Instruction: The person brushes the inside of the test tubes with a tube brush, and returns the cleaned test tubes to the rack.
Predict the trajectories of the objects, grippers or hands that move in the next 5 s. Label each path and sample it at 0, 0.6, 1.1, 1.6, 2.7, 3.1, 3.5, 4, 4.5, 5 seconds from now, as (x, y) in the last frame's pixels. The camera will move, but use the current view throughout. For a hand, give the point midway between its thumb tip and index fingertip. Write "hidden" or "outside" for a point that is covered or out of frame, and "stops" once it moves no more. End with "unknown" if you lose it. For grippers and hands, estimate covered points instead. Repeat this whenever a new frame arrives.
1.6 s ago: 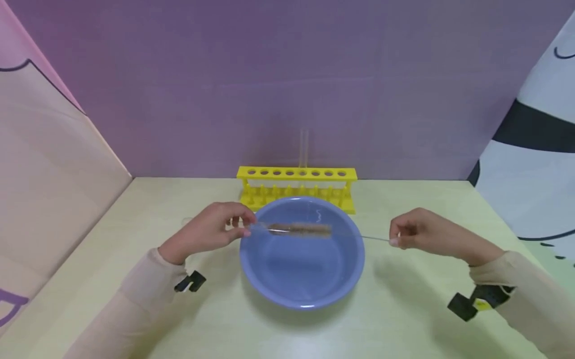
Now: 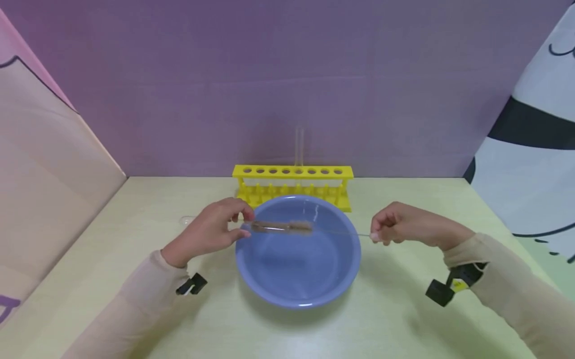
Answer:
wire-handled tube brush: (314, 230) (306, 230) (302, 228) (298, 225) (292, 223) (291, 223) (288, 227) (281, 231) (278, 232) (275, 233)
clear glass test tube: (235, 223) (236, 224) (240, 225) (241, 222) (249, 223) (254, 224) (256, 228) (260, 233) stops
left hand: (253, 229) (256, 229) (259, 229) (260, 226) (270, 226) (275, 227) (276, 229) (277, 232) (283, 235) (284, 235)
right hand: (376, 240) (368, 240) (365, 240) (358, 237) (351, 227) (351, 226) (346, 225) (340, 225) stops

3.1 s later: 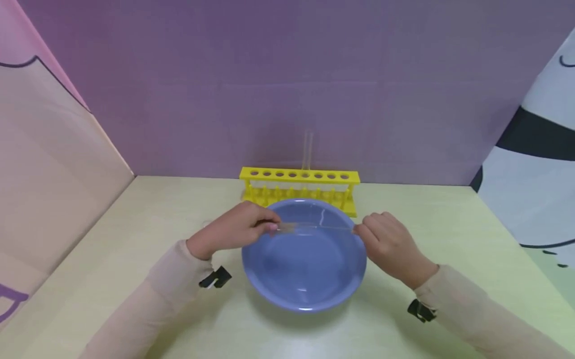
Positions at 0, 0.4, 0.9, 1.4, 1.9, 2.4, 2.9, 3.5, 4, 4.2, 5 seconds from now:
wire-handled tube brush: (297, 226) (294, 230) (287, 234) (284, 235) (282, 235) (284, 235) (286, 232) (287, 229) (292, 233) (295, 234) (304, 235)
clear glass test tube: (261, 226) (263, 230) (267, 235) (271, 237) (271, 236) (272, 235) stops
left hand: (281, 229) (282, 232) (284, 235) (289, 237) (290, 237) (292, 238) (292, 238) (289, 237) stops
right hand: (357, 231) (353, 230) (346, 230) (345, 231) (344, 234) (349, 236) (352, 237) (349, 246) (354, 247) (357, 248) (367, 247)

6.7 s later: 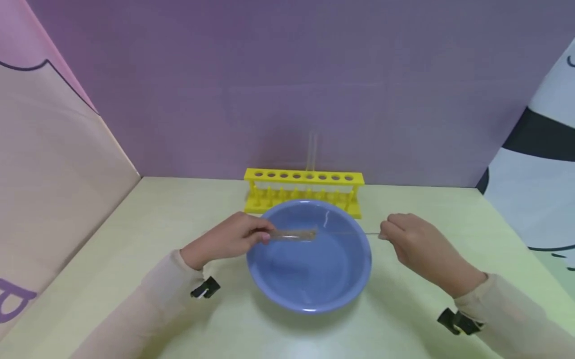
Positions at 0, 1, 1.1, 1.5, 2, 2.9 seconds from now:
wire-handled tube brush: (319, 234) (325, 235) (326, 234) (329, 234) (333, 235) (343, 236)
clear glass test tube: (254, 235) (245, 236) (244, 236) (242, 236) (239, 236) (236, 239)
left hand: (275, 239) (266, 239) (265, 238) (262, 239) (259, 240) (252, 242)
right hand: (386, 239) (394, 236) (393, 235) (396, 233) (402, 234) (413, 234)

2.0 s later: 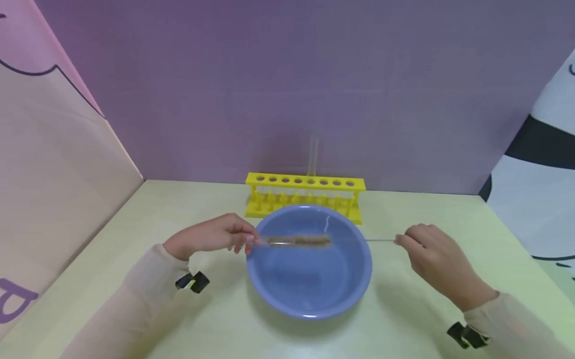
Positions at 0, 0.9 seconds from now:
right hand: (402, 240) (414, 241)

